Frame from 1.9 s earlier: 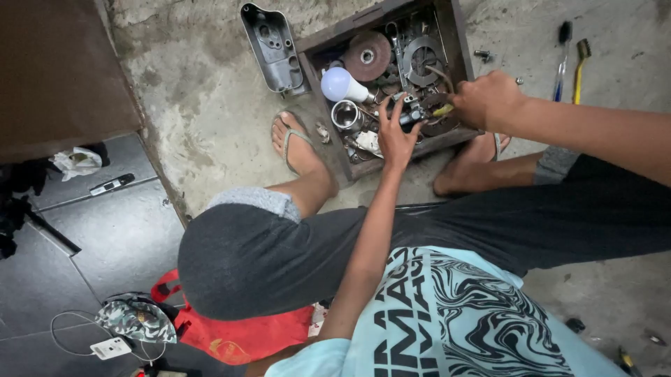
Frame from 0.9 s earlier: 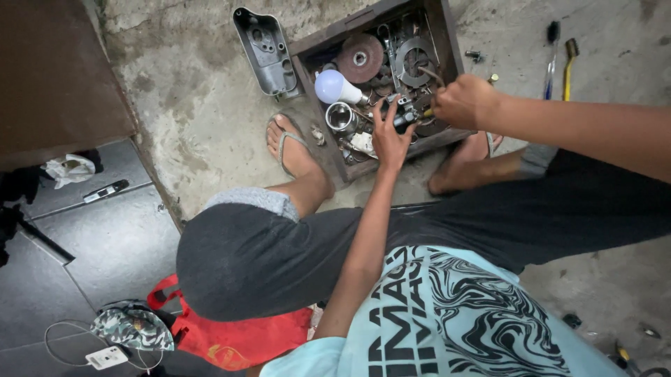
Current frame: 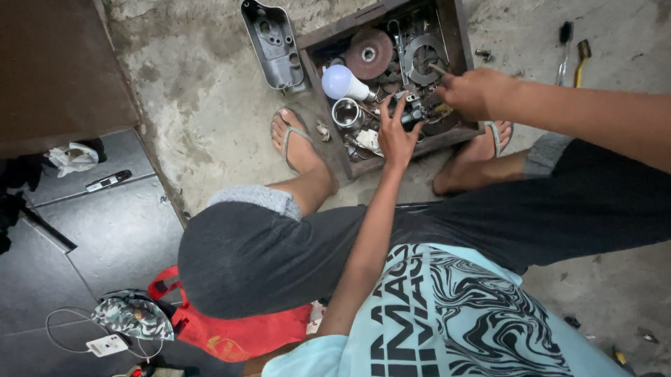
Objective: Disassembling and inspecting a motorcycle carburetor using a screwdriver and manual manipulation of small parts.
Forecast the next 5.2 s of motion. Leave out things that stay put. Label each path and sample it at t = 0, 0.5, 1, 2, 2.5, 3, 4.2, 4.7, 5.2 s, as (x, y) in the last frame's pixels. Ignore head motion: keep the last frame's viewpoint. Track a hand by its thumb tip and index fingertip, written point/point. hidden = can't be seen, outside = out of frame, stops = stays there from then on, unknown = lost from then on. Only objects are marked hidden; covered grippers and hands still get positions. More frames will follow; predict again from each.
left hand: (421, 126)/(406, 92) (421, 127)/(407, 92) (423, 125)/(406, 92) (421, 125)/(407, 93) (423, 124)/(407, 91) (421, 125)/(406, 90) (426, 113)/(413, 97) stops
right hand: (469, 107)/(445, 88) (461, 97)/(457, 91) (448, 110)/(452, 81) (449, 118)/(456, 82) (453, 102)/(450, 96) (455, 105)/(482, 116) (469, 112)/(481, 110) (466, 114)/(481, 109) (465, 116)/(484, 110)

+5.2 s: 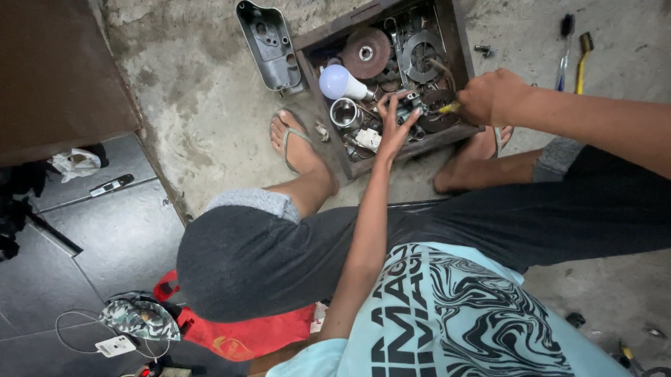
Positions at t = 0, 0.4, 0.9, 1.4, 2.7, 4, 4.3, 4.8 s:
right hand: (463, 112)/(483, 105) (465, 112)/(480, 106) (466, 109)/(481, 104) (469, 110)/(480, 104) (466, 108)/(447, 93) (472, 113)/(459, 87) (456, 103)/(461, 98) (471, 109)/(470, 103)

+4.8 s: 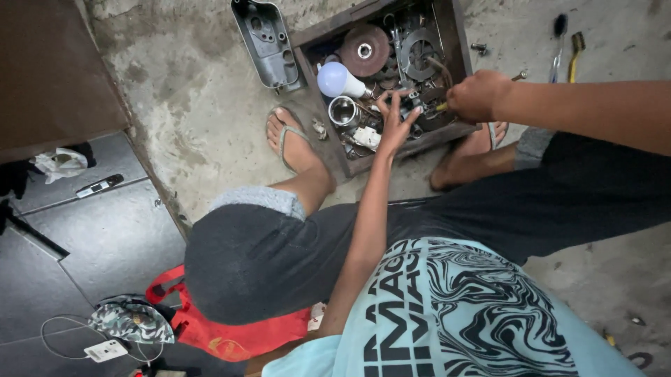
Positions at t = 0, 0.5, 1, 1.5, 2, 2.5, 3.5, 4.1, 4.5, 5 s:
grey metal carburetor body: (409, 104) (413, 106) (422, 107) (414, 112) (422, 140) (421, 207) (404, 202) (400, 214) (397, 218) (378, 230)
yellow-handled screwdriver: (442, 107) (441, 110) (443, 123) (471, 115) hidden hidden outside outside outside (455, 325)
left hand: (421, 110)/(411, 92) (426, 107)/(407, 89) (426, 111)/(430, 98) (406, 132)/(410, 93) (438, 145)/(416, 102) (458, 237)/(416, 162) (447, 244)/(380, 170) (432, 250)/(379, 180) (427, 257)/(372, 193) (427, 255)/(364, 185)
right hand: (466, 110)/(466, 104) (465, 111)/(479, 113) (464, 126)/(477, 123) (501, 54)/(525, 45) (514, 93)/(529, 91) (482, 146)/(474, 132) (447, 216)/(449, 138) (434, 239)/(425, 185) (437, 242)/(443, 201) (530, 158)/(519, 91)

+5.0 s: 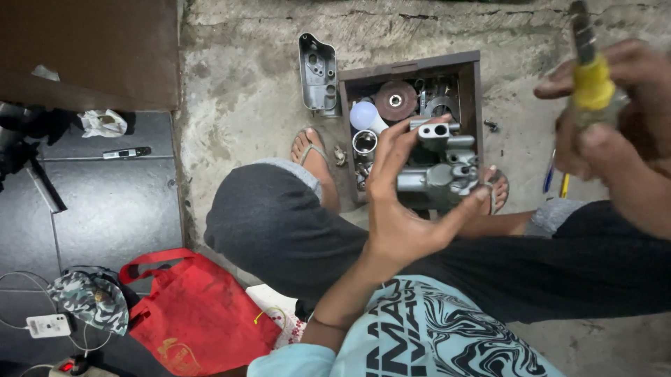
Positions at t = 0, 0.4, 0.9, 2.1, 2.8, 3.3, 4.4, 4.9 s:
grey metal carburetor body: (440, 168) (452, 146) (461, 157) (411, 145) (436, 162) (441, 168) (426, 165) (423, 166)
yellow-handled screwdriver: hidden (495, 106) (554, 95) (554, 170) (520, 180) stops
left hand: (480, 196)/(440, 122) (477, 167)/(431, 106) (494, 213)/(439, 72) (435, 180)/(394, 98) (479, 195)/(436, 118) (470, 181)/(435, 124) (457, 170)/(426, 129) (455, 170)/(426, 131)
right hand: (579, 128)/(581, 68) (458, 215)/(484, 101) (482, 214)/(490, 106) (531, 202)/(553, 184) (531, 149)/(527, 142) (573, 168)/(558, 140) (489, 161)/(485, 145) (481, 159)/(487, 149)

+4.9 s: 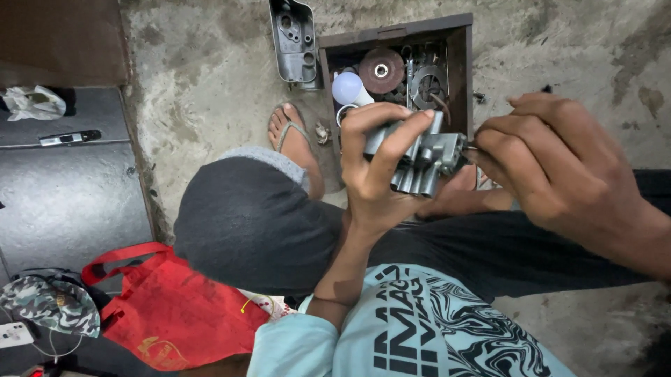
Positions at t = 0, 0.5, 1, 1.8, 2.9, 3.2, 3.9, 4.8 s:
grey metal carburetor body: (421, 153) (419, 154) (422, 161) (420, 161) (424, 161) (427, 162) (435, 158) (433, 156)
left hand: (456, 157)/(429, 116) (460, 161)/(423, 116) (461, 162)/(419, 122) (459, 159)/(424, 125) (467, 170)/(421, 119) (469, 170)/(421, 117) (472, 170)/(439, 116) (464, 163)/(431, 114)
right hand: (483, 144)/(491, 133) (465, 145)/(489, 124) (481, 163)/(491, 152) (475, 156)/(486, 144) (457, 185)/(475, 118) (490, 175)/(495, 143) (462, 180)/(495, 129) (476, 156)/(492, 124)

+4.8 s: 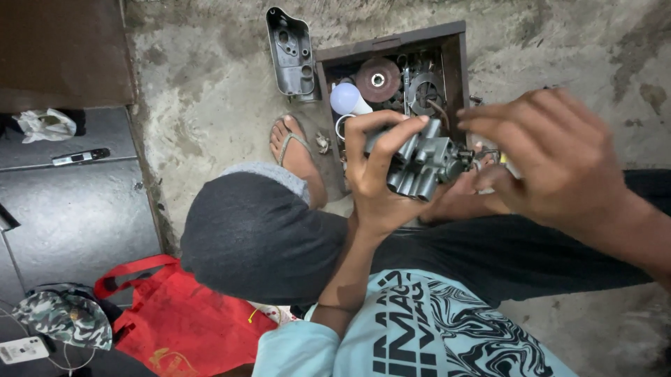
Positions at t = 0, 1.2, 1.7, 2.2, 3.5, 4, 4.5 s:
left hand: (457, 165)/(420, 119) (457, 165)/(417, 121) (457, 167)/(419, 120) (480, 197)/(423, 121) (474, 184)/(418, 123) (480, 182)/(426, 124) (469, 180)/(423, 124)
right hand: (469, 159)/(483, 126) (459, 165)/(483, 137) (479, 163)/(479, 143) (469, 149)/(494, 148) (491, 164)/(494, 141) (477, 180)/(496, 139) (458, 158)/(495, 152)

